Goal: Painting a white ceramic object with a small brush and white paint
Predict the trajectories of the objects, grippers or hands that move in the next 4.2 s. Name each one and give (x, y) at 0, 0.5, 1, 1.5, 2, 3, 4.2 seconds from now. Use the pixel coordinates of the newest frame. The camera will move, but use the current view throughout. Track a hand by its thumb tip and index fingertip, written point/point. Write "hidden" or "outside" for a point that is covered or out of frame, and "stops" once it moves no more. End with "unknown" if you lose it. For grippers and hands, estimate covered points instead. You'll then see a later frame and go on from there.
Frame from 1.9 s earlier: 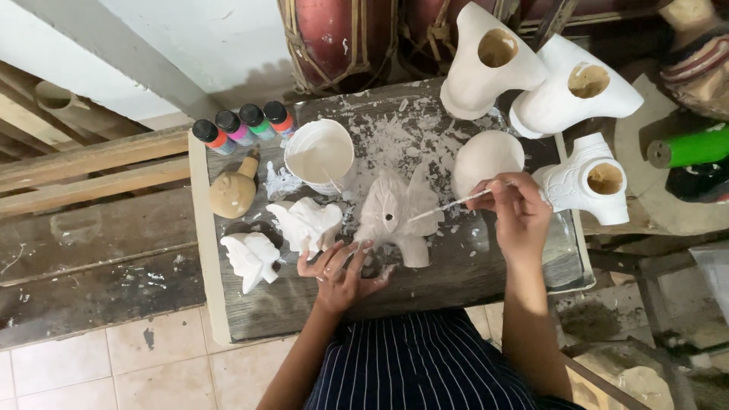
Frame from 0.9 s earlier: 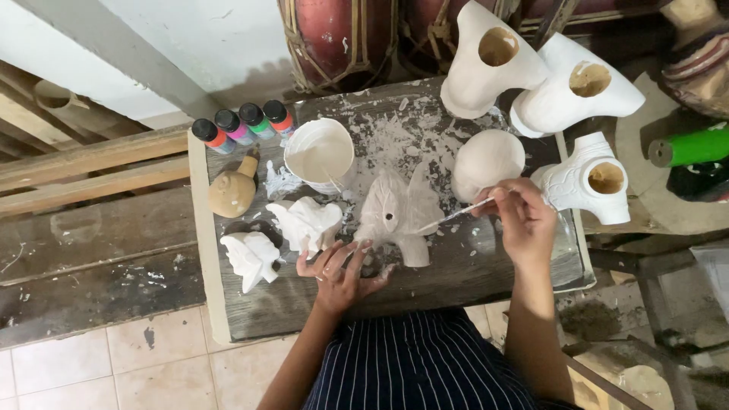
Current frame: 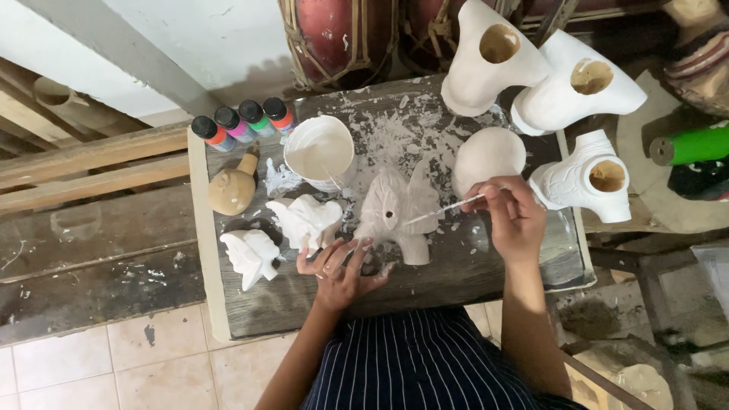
thin white paintbrush: (457, 205) (453, 215) (460, 212) (468, 204) (464, 220) (463, 223) (471, 228)
right hand: (491, 187)/(482, 192) (476, 198)/(472, 202) (490, 194)/(485, 196) (511, 187)/(502, 189) (487, 200)/(484, 204) (483, 208)/(478, 209) (497, 207)/(492, 210)

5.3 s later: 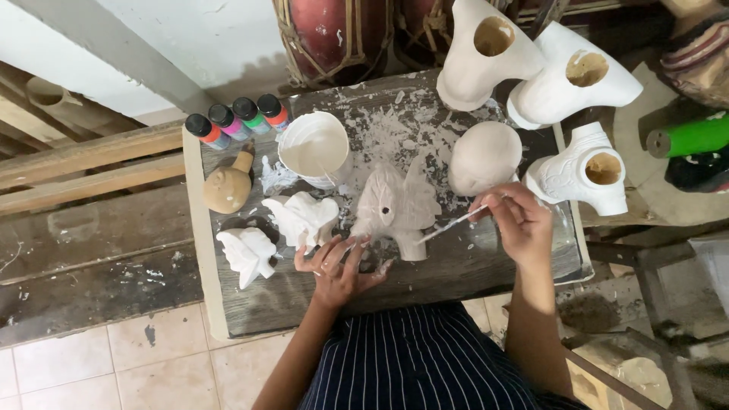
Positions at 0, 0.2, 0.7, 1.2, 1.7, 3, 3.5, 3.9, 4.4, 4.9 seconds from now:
thin white paintbrush: (465, 218) (459, 213) (455, 219) (448, 228) (458, 225) (450, 191) (450, 168) (449, 171) (440, 162) (447, 166)
right hand: (490, 196)/(484, 200) (487, 198)/(479, 201) (479, 205)/(470, 205) (458, 213)/(452, 216) (480, 207)/(472, 208) (482, 167)/(475, 175) (491, 159)/(479, 162) (489, 156)/(478, 161) (477, 147)/(466, 154) (481, 151)/(468, 158)

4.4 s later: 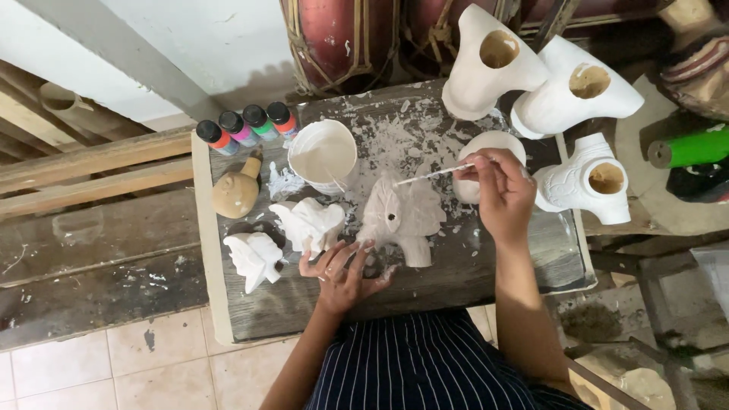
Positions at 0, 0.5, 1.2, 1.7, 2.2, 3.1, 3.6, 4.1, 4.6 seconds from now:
right hand: (483, 158)/(472, 164) (487, 161)/(474, 168) (489, 159)/(475, 165) (485, 157)/(473, 164) (480, 155)/(469, 163) (479, 151)/(469, 162) (480, 147)/(468, 157) (481, 145)/(468, 153) (482, 142)/(471, 153)

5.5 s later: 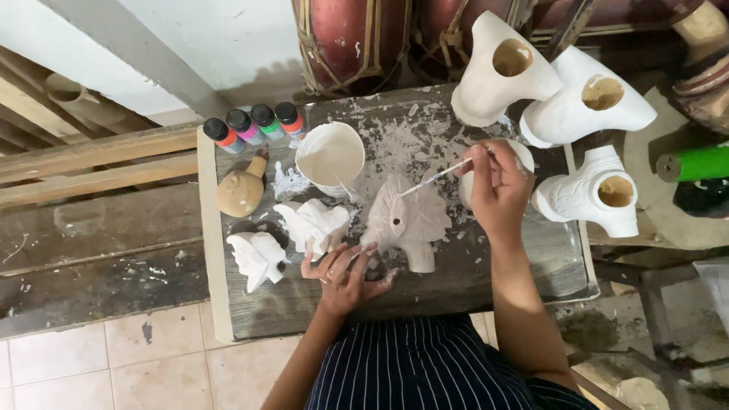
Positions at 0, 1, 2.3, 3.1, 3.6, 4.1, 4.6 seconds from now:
thin white paintbrush: (449, 170) (444, 166) (437, 168) (436, 169) (440, 187) (443, 201) (442, 205)
right hand: (478, 150)/(466, 152) (474, 148)/(460, 155) (459, 150)/(447, 155) (460, 155)/(447, 162) (466, 168)/(455, 174) (467, 185)/(456, 193) (464, 187)/(455, 194)

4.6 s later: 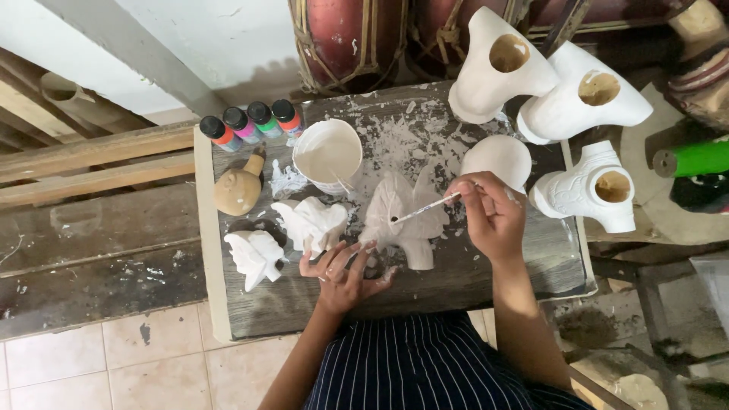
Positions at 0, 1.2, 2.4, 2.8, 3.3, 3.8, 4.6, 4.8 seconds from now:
thin white paintbrush: (440, 202) (430, 192) (434, 178) (431, 180) (431, 170) (418, 187) (422, 172) (416, 183)
right hand: (461, 184)/(452, 191) (453, 179)/(440, 182) (455, 163)/(442, 168) (452, 162)/(441, 167) (456, 160)/(443, 162) (434, 167)/(428, 175) (438, 159)/(430, 164) (430, 166)/(422, 172)

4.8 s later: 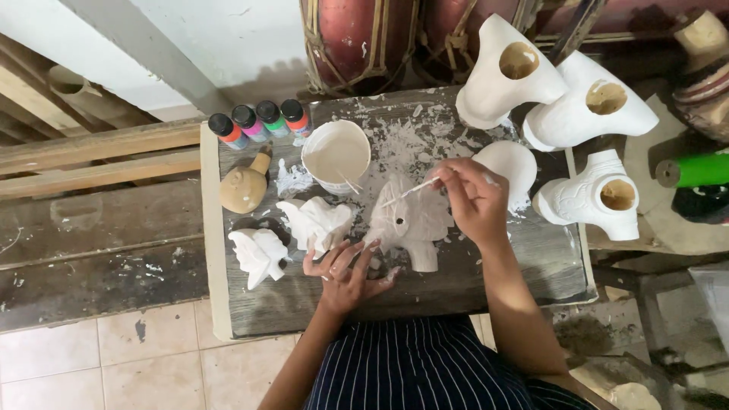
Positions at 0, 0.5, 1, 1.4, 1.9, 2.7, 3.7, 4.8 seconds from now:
thin white paintbrush: (425, 186) (430, 171) (426, 186) (430, 202) (439, 196) (427, 211) (431, 193) (446, 187)
right hand: (440, 169)/(431, 174) (450, 161)/(440, 165) (441, 168)/(433, 176) (449, 181)/(441, 187) (454, 181)/(444, 188) (442, 190)/(437, 198) (451, 174)/(444, 180) (473, 165)/(461, 175)

